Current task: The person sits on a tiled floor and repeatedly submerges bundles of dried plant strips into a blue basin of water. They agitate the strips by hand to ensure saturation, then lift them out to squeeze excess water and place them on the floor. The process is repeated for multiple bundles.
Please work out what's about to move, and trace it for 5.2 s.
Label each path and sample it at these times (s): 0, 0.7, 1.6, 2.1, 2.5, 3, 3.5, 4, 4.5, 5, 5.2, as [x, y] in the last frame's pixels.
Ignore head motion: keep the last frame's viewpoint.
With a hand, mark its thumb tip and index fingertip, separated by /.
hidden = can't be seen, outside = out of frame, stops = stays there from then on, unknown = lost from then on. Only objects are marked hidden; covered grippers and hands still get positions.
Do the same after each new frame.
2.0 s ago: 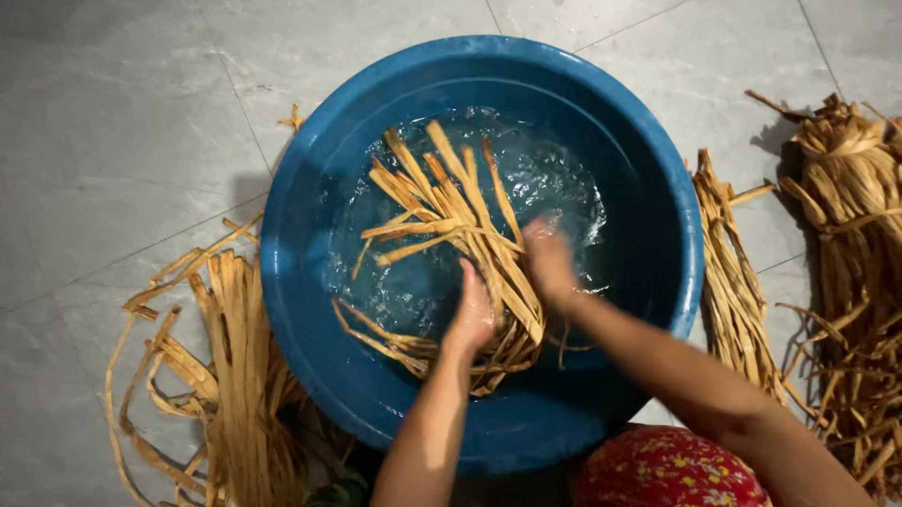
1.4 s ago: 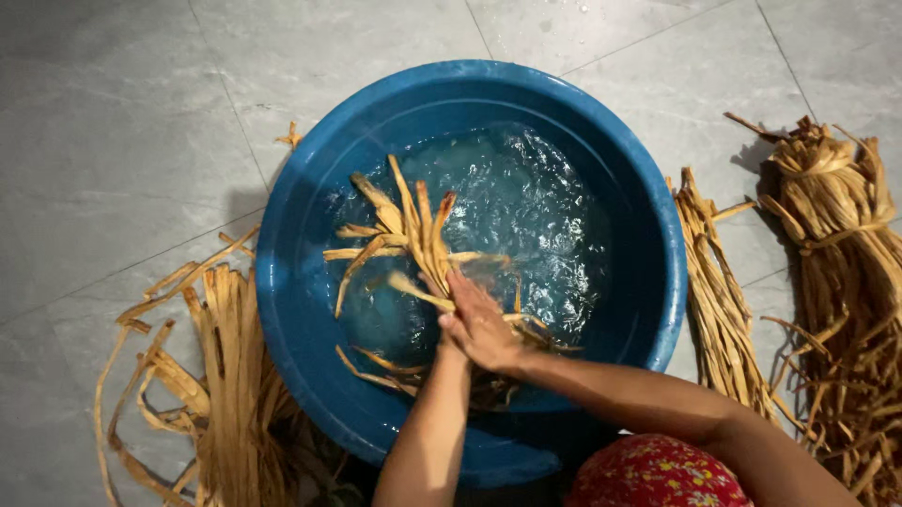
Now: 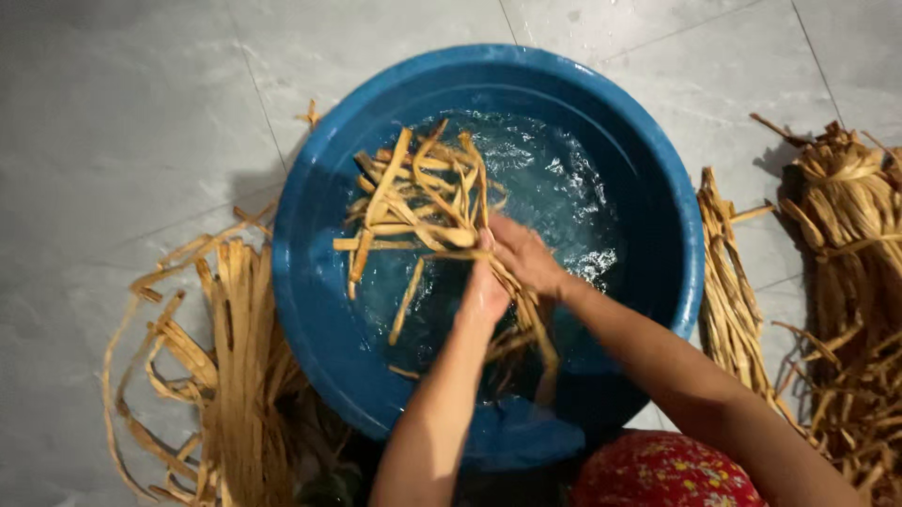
bundle of wet plant strips: [458, 237] [445, 258] [437, 249] [466, 258] [464, 261] [503, 289] [536, 242] [469, 268] [473, 350] [445, 312] [432, 346]
left hand: [476, 238]/[503, 229] [443, 251]/[469, 253] [476, 266]/[480, 265] [487, 263]/[502, 260] [500, 267]/[501, 264] [563, 325]/[559, 320] [482, 269]/[503, 241] [517, 275]/[505, 235] [539, 394]/[540, 307] [512, 300]/[465, 251] [495, 303]/[457, 241]
right hand: [498, 249]/[494, 220] [548, 244]/[553, 237] [493, 299]/[492, 240] [535, 326]/[542, 320] [533, 326]/[541, 317] [502, 312]/[509, 283] [517, 263]/[509, 240] [497, 362]/[486, 292] [534, 287]/[527, 281] [607, 300]/[601, 201] [635, 280]/[627, 216]

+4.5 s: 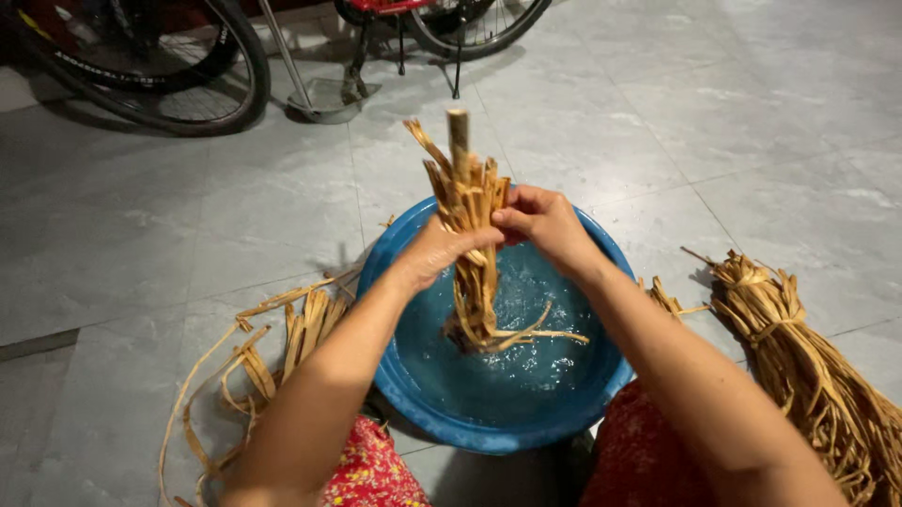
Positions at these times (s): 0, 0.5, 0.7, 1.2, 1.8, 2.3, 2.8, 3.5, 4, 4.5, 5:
bundle of wet plant strips: [472, 239] [457, 255] [451, 255] [393, 274] [373, 268] [441, 256] [408, 272] [413, 264] [466, 285] [380, 283] [446, 273]
small bunch of long plant strips: hidden hidden hidden [608, 175] [694, 226] [534, 257] [625, 216] [597, 264] [562, 225] [697, 214] [578, 220]
left hand: [499, 236]/[500, 212] [491, 242]/[469, 226] [483, 244]/[466, 219] [416, 254]/[407, 217] [388, 221]/[371, 209] [469, 226]/[451, 207] [438, 248]/[427, 212] [439, 231]/[432, 210] [494, 282]/[490, 254] [408, 257]/[404, 244] [476, 263]/[472, 241]
right hand: [499, 213]/[496, 215] [522, 196]/[520, 171] [531, 186]/[528, 171] [746, 145]/[737, 144] [802, 157]/[779, 179] [533, 174]/[519, 191] [674, 145]/[664, 157] [610, 178]/[605, 187] [590, 153]/[570, 154] [804, 162]/[793, 158] [565, 180]/[553, 185]

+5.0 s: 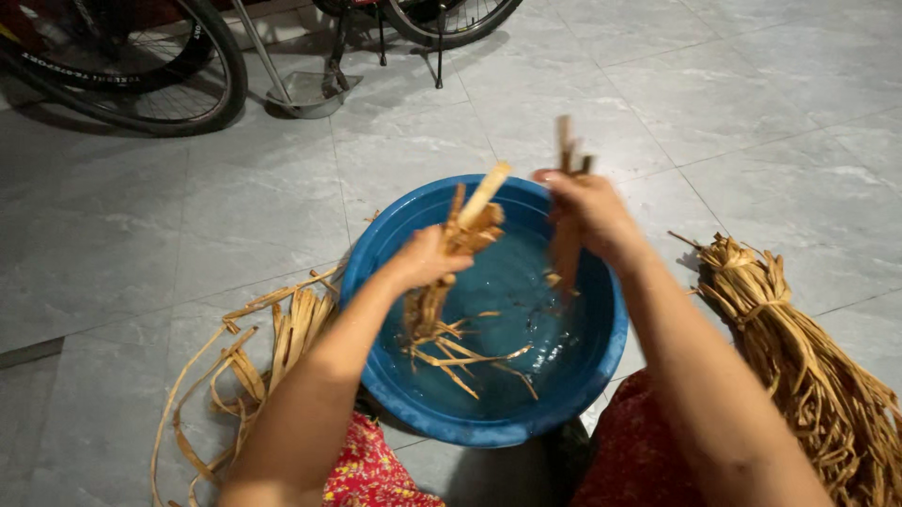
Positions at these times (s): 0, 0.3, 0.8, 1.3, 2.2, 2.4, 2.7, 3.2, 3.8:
bundle of wet plant strips: [437, 275] [440, 287] [376, 281] [481, 243] [502, 249] [506, 243] [495, 245] [608, 202] [595, 216]
small bunch of long plant strips: [568, 218] [548, 208] [699, 200] hidden hidden hidden hidden hidden hidden
left hand: [467, 264]/[463, 242] [471, 276]/[468, 249] [391, 235]/[387, 232] [494, 226]/[492, 210] [494, 209]/[489, 178] [485, 200]/[480, 178] [481, 169]/[500, 169] [447, 238]/[434, 229] [463, 303]/[465, 276]
right hand: [555, 178]/[542, 183] [553, 161]/[543, 165] [799, 145]/[778, 147] [501, 187]/[482, 190] [512, 188]/[499, 186] [509, 190]/[503, 186] [481, 223]/[476, 196] [626, 147]/[628, 131] [586, 177]/[582, 176]

